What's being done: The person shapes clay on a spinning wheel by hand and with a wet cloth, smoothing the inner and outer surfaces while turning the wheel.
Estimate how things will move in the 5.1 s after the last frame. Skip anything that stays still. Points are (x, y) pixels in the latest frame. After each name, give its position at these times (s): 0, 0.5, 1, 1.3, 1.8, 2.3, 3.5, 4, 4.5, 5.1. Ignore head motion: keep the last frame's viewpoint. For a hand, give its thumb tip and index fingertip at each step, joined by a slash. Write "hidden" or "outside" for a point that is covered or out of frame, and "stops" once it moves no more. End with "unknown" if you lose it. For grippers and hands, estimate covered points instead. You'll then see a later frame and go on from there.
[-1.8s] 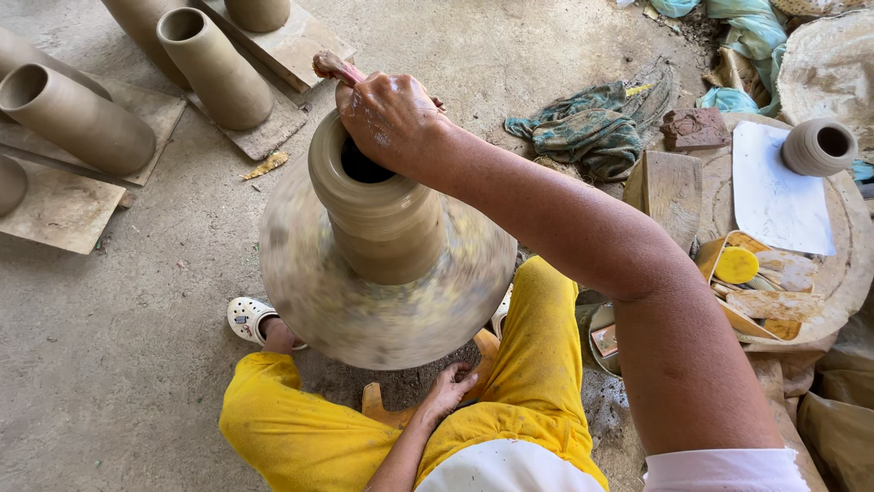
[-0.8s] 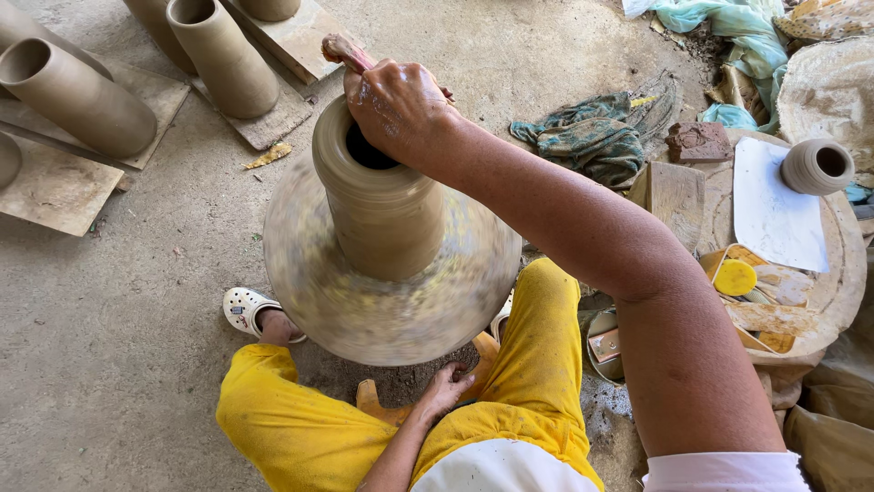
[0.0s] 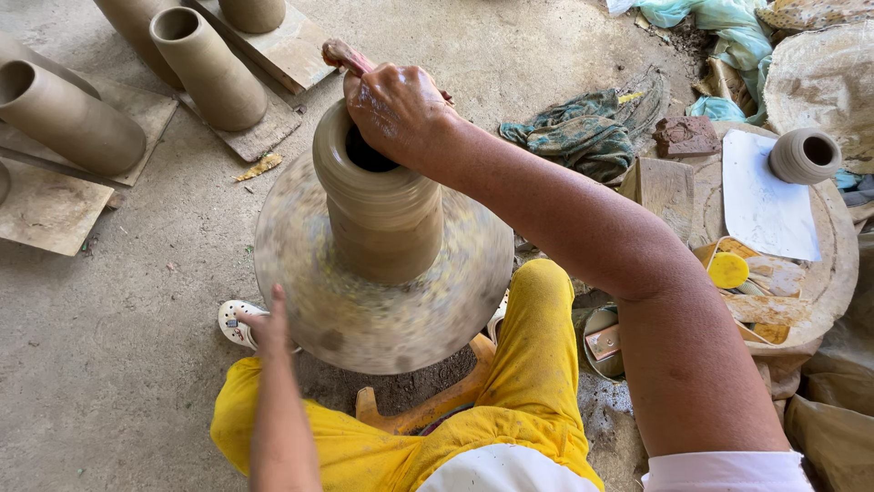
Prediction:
red clay-stained cloth: (348, 59) (340, 59) (344, 66) (342, 62) (338, 58) (336, 60) (334, 58) (354, 50) (352, 41) (361, 47)
left hand: (287, 288)/(251, 303) (488, 373)/(484, 365) (482, 373)/(476, 362) (481, 376)/(474, 366) (482, 378)/(474, 367) (477, 386)/(470, 377) (478, 371)/(474, 368) stops

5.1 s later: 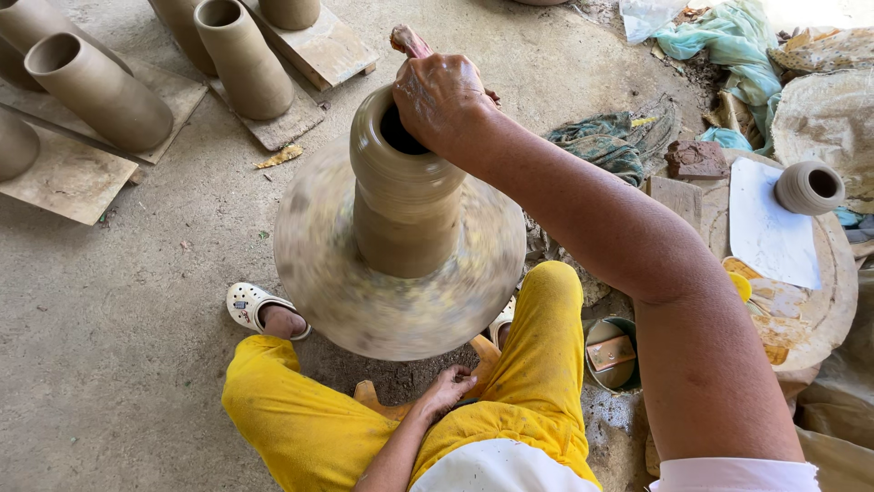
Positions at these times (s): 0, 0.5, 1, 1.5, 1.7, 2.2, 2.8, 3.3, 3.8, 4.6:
red clay-stained cloth: (411, 44) (562, 143) (703, 235) (623, 348) (598, 354) (598, 352) (616, 348) (632, 343) (697, 368) (678, 340)
tall wet clay vessel: (406, 189) (414, 168) stops
left hand: (480, 377)/(473, 371) (473, 375)/(465, 366) (445, 377)/(439, 368) (440, 372)/(433, 362) (437, 375)/(427, 366) (435, 380)/(423, 370) (429, 383)/(418, 373) (468, 349)/(462, 329) (683, 361)/(692, 347) (771, 326)/(781, 318)

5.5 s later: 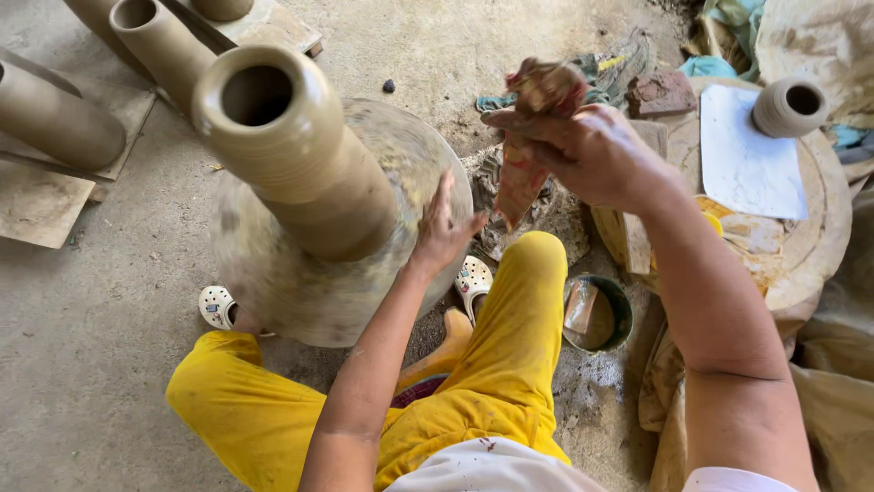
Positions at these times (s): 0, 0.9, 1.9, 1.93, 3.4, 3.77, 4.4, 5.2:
red clay-stained cloth: (533, 130) (365, 176) (368, 178) (367, 178) (359, 167) (350, 167) (351, 185) (382, 192)
tall wet clay vessel: (298, 153) (323, 148) (337, 142) (337, 142) (327, 136) (319, 137) (318, 149) (350, 153)
left hand: (489, 221)/(447, 166) (309, 237)/(299, 227) (288, 168)/(251, 129) (286, 168)/(249, 129) (284, 164)/(242, 136) (290, 169)/(238, 135) (281, 187)/(234, 154) (326, 195)/(273, 164)
right hand: (535, 152)/(509, 128) (338, 211)/(374, 94) (347, 199)/(408, 66) (346, 200)/(406, 65) (340, 201)/(379, 56) (336, 199)/(372, 55) (338, 214)/(380, 73) (369, 222)/(415, 82)

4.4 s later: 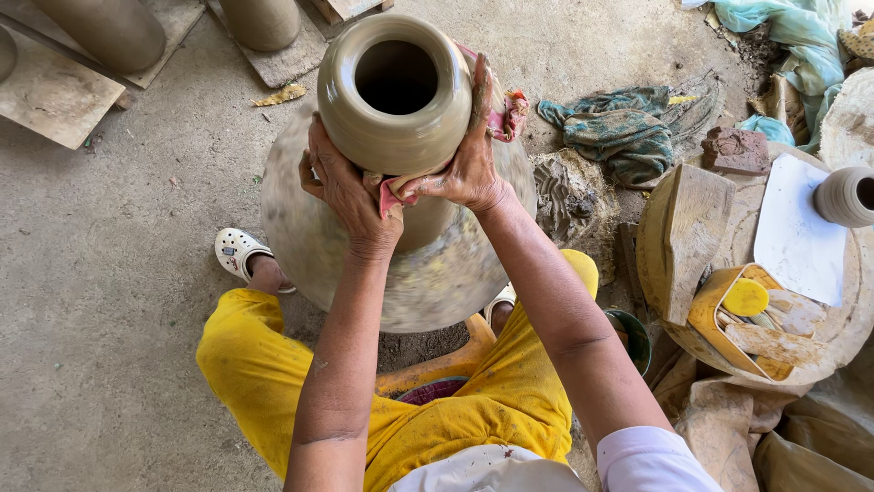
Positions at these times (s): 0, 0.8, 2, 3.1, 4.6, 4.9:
red clay-stained cloth: (430, 175) (465, 191) (458, 160) (442, 201) (433, 182) (434, 184)
tall wet clay vessel: (396, 126) (431, 140) (426, 108) (406, 138) (415, 122) (413, 125)
left hand: (375, 167)/(318, 114) (420, 186)/(360, 136) (338, 82)/(369, 81) (291, 180)/(298, 159) (388, 168)/(331, 91) (384, 167)/(330, 86)
right hand: (408, 202)/(494, 65) (445, 220)/(529, 86) (442, 179)/(524, 55) (445, 213)/(489, 71) (428, 202)/(502, 63) (428, 204)/(492, 62)

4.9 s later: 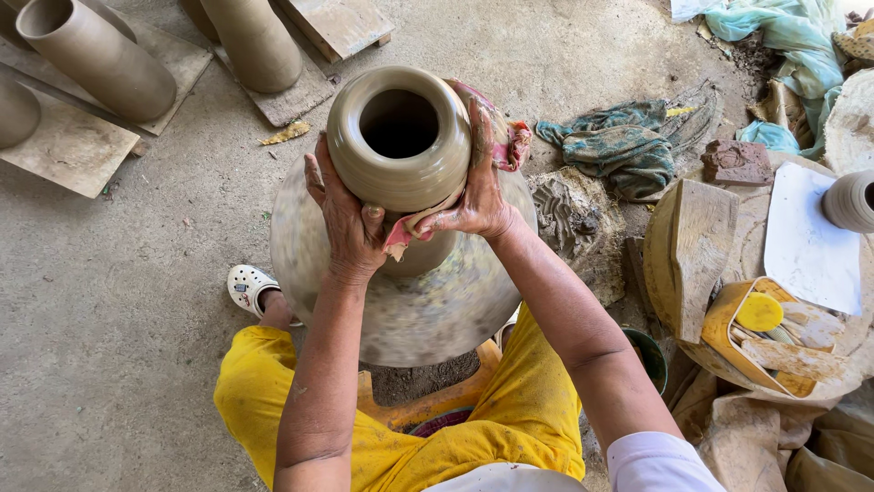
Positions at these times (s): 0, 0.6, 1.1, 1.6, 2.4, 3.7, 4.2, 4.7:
left hand: (374, 210)/(320, 132) (377, 205)/(317, 131) (384, 201)/(321, 129) (377, 201)/(321, 125) (377, 204)/(321, 127) (341, 199)/(300, 143) (322, 296)/(295, 315) (354, 236)/(308, 178)

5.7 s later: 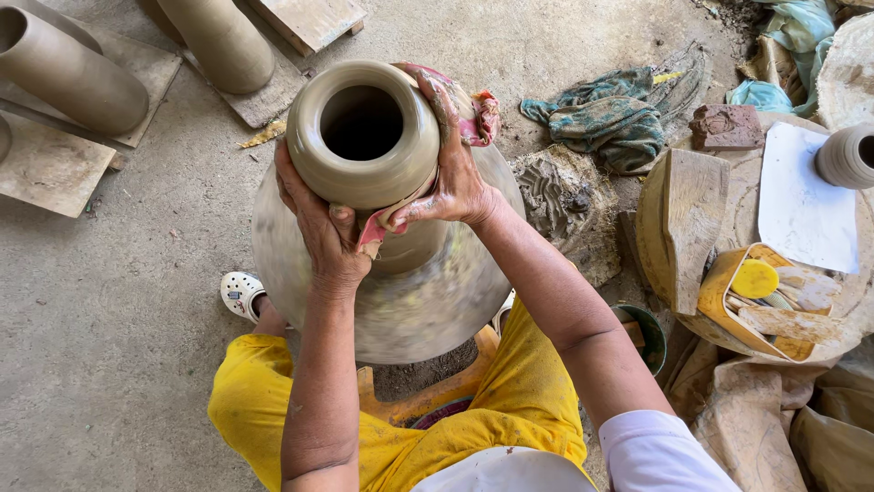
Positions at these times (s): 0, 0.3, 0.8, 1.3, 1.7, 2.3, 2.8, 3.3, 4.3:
red clay-stained cloth: (402, 210) (398, 208) (398, 200) (395, 199) (395, 196) (393, 193) (396, 190) (395, 187) (393, 183)
left hand: (345, 209)/(277, 139) (339, 205)/(276, 135) (337, 196)/(275, 133) (337, 196)/(278, 129) (333, 194)/(277, 125) (329, 187)/(273, 122) (332, 180)/(280, 118) (333, 176)/(281, 116) (332, 172)/(283, 112)
right hand: (395, 233)/(426, 78) (393, 228)/(425, 75) (390, 224)/(424, 75) (387, 221)/(419, 70) (387, 221)/(419, 73) (385, 218)/(414, 70) (381, 211)/(407, 63) (382, 207)/(410, 63) (380, 201)/(405, 56)

